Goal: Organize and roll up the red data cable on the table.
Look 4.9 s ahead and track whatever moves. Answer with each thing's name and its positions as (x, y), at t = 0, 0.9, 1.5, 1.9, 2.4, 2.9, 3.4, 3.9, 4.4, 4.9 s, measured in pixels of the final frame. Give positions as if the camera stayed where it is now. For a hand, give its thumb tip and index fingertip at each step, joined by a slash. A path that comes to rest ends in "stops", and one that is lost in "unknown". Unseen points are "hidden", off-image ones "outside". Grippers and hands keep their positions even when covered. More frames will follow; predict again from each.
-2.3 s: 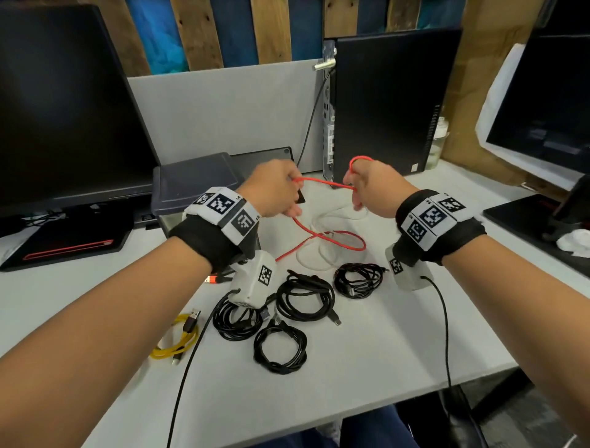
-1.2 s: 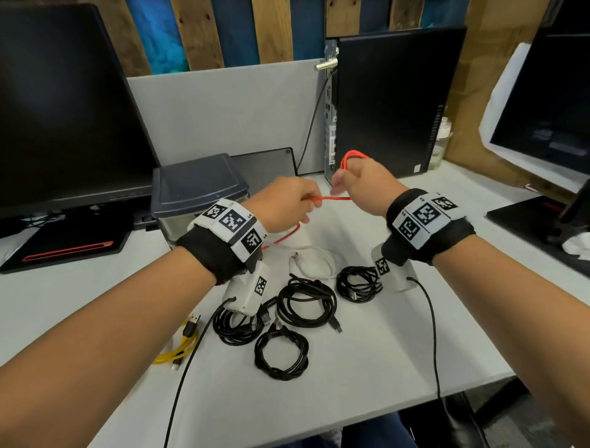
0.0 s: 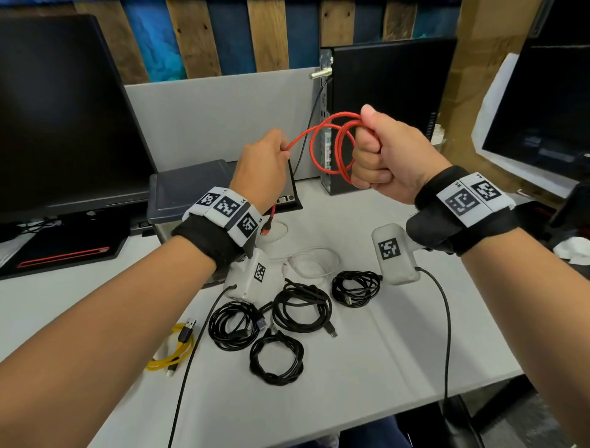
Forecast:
red data cable: (334, 145) (366, 126) (377, 175) (336, 166) (351, 156) (338, 164) (328, 200) (318, 188) (306, 193) (312, 192)
left hand: (284, 146)/(286, 151) (288, 171)/(294, 170) (321, 216)/(322, 224) (298, 139)/(304, 157) (312, 212)/(324, 199) (313, 179)/(312, 185) (311, 160)/(310, 173) (296, 165)/(300, 173) (297, 163)/(308, 176) (313, 176)/(313, 192)
right hand: (364, 110)/(374, 149) (400, 96)/(387, 122) (396, 116)/(379, 140) (342, 152)/(346, 193) (366, 115)/(358, 143) (325, 172)/(331, 191) (324, 151)/(320, 188) (321, 164)/(319, 176) (309, 179)/(311, 182) (321, 178)/(315, 169)

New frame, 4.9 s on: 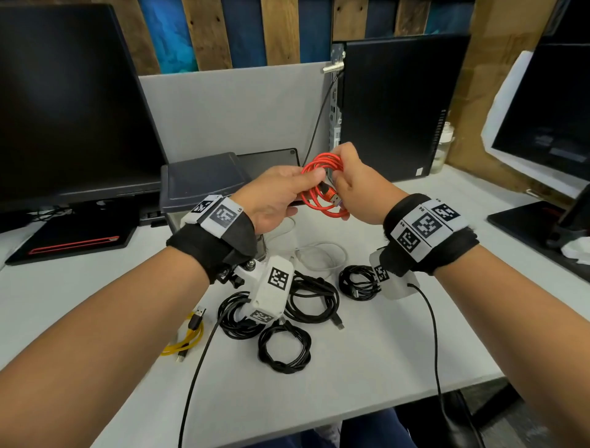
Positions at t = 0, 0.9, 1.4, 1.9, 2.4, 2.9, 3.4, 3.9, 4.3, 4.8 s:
red data cable: (323, 185) (336, 182) (340, 182) (335, 174) (328, 176) (326, 177) (326, 180) (329, 180) (326, 177) (329, 184)
left hand: (325, 169)/(325, 185) (323, 178)/(319, 186) (312, 175)/(306, 182) (308, 163)/(313, 172) (303, 159)/(311, 166) (319, 178)/(307, 166) (308, 177)/(296, 159) (313, 179)/(305, 164) (309, 169)/(298, 158) (320, 174)/(330, 170)
right hand: (332, 171)/(326, 162) (329, 154)/(336, 169) (346, 154)/(339, 169) (344, 149)/(334, 159) (338, 151)/(332, 161) (333, 152)/(332, 160) (325, 172)/(322, 170) (323, 170)/(327, 169) (318, 196)/(318, 175) (330, 199)/(329, 181)

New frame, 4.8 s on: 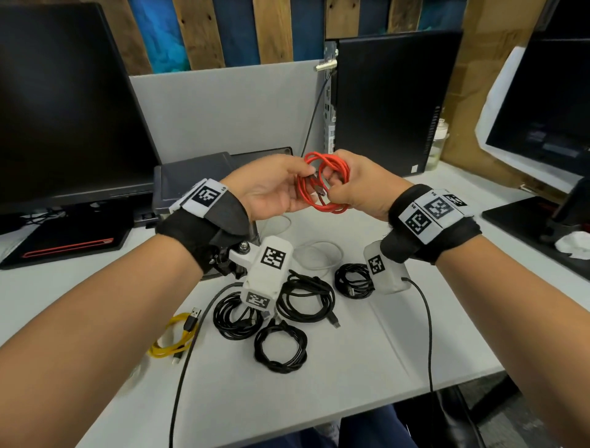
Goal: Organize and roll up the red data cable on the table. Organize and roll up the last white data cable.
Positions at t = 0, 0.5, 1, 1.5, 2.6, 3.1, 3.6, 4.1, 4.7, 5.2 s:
red data cable: (323, 182) (326, 182) (315, 185) (318, 185) (318, 217) (352, 231) (360, 236) (339, 239) stops
white data cable: (315, 254) (315, 254) (315, 254) (315, 254) (315, 254) (313, 256) (317, 189) (297, 123) (300, 145) (315, 154)
left hand: (314, 172)/(324, 169) (322, 169)/(320, 171) (316, 174)/(328, 176) (315, 182)/(314, 175) (318, 184)/(310, 208) (288, 255)/(283, 254) (281, 176)/(287, 183) (258, 119)/(264, 125) (258, 146)/(263, 143) (297, 210)/(284, 212)
right hand: (324, 197)/(323, 180) (318, 199)/(304, 176) (328, 192)/(302, 176) (319, 179)/(316, 182) (328, 209)/(326, 208) (368, 234)/(363, 228) (378, 240)/(379, 248) (356, 235)/(357, 231) (335, 161)/(322, 158) (365, 115)/(347, 112)

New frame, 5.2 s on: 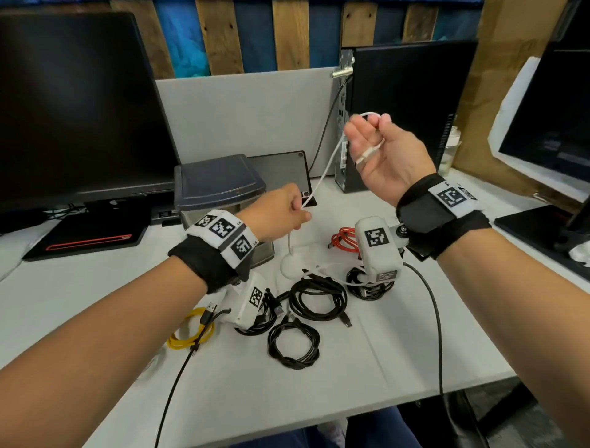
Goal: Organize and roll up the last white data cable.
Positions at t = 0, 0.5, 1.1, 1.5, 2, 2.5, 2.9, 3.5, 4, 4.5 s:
white data cable: (334, 157) (327, 177) (351, 153) (363, 177) (351, 172) (334, 172) (339, 151) (360, 158) (341, 158) (352, 160)
left hand: (312, 211)/(299, 213) (311, 164)/(311, 175) (329, 225)/(335, 232) (300, 171)/(307, 176) (291, 172)/(293, 181) (322, 162)/(327, 176) (310, 196)/(324, 199) (329, 174)/(328, 186) (321, 190)/(326, 194) (315, 191)/(319, 203)
right hand: (382, 121)/(365, 118) (348, 175)/(339, 179) (363, 113)/(349, 122) (365, 148)/(360, 161) (363, 118)/(357, 168) (342, 143)/(342, 170) (358, 108)/(362, 140) (359, 162)/(356, 175) (356, 118)/(357, 149) (375, 122)/(368, 146)

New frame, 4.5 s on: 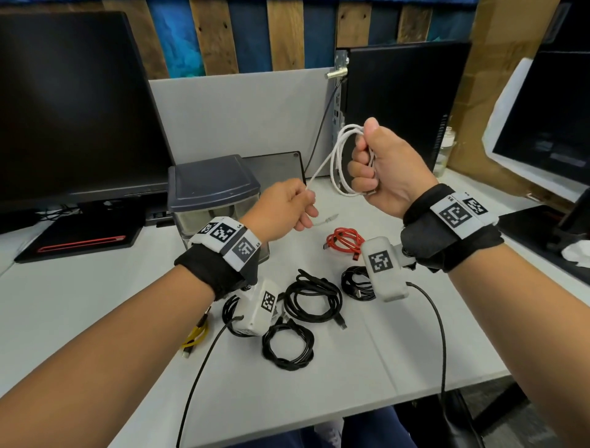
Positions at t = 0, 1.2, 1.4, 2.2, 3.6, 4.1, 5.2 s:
white data cable: (346, 161) (325, 166) (325, 170) (331, 150) (320, 185) (312, 191) (323, 188)
left hand: (310, 192)/(313, 204) (336, 176)/(340, 191) (337, 198)/(335, 200) (318, 203)/(322, 203) (307, 147)/(321, 167) (309, 152)/(314, 176) (310, 155)/(302, 173)
right hand: (369, 122)/(361, 146) (349, 136)/(339, 157) (346, 136)/(337, 163) (354, 130)/(346, 149) (330, 162)/(324, 178) (321, 183)/(314, 179) (332, 156)/(319, 175)

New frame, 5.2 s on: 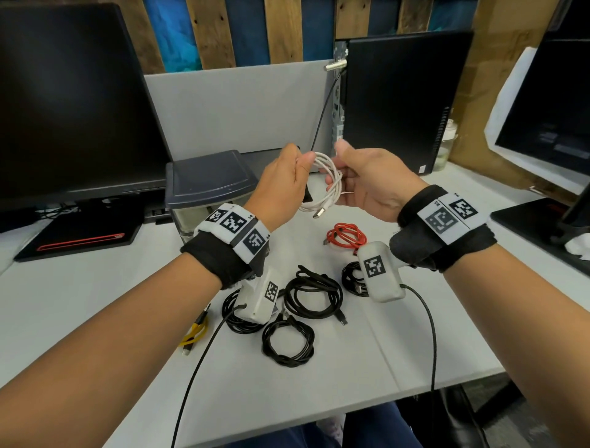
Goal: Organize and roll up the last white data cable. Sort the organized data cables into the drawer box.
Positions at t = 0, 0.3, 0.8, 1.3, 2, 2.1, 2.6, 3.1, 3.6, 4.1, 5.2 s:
white data cable: (322, 183) (322, 188) (321, 189) (266, 235) (260, 175) (258, 170) (227, 179) (227, 218) (228, 229) (220, 232) (220, 232)
translucent plastic drawer: (189, 218) (189, 218) (189, 218) (189, 218) (234, 217) (237, 220) (228, 241) (228, 241) (228, 241) (232, 246) (244, 241)
coiled white data cable: hidden hidden hidden hidden hidden hidden (143, 319) (143, 319) (149, 324) (117, 194) (228, 219)
left hand: (309, 149)/(300, 168) (310, 151)/(304, 170) (314, 173)/(311, 167) (262, 207)/(257, 213) (226, 219)/(225, 223) (228, 224)/(226, 236) (212, 234)/(211, 238) (168, 256)/(165, 269) (138, 320)/(155, 298) (114, 178)/(119, 179) (131, 405)/(106, 388)
right hand: (330, 150)/(318, 170) (324, 180)/(322, 186) (328, 164)/(316, 177) (274, 223)/(268, 229) (275, 175)/(272, 176) (271, 170)/(269, 171) (243, 176)/(245, 171) (234, 206)/(238, 206) (233, 213)/(229, 218) (238, 252)/(238, 242) (259, 219)/(236, 221)

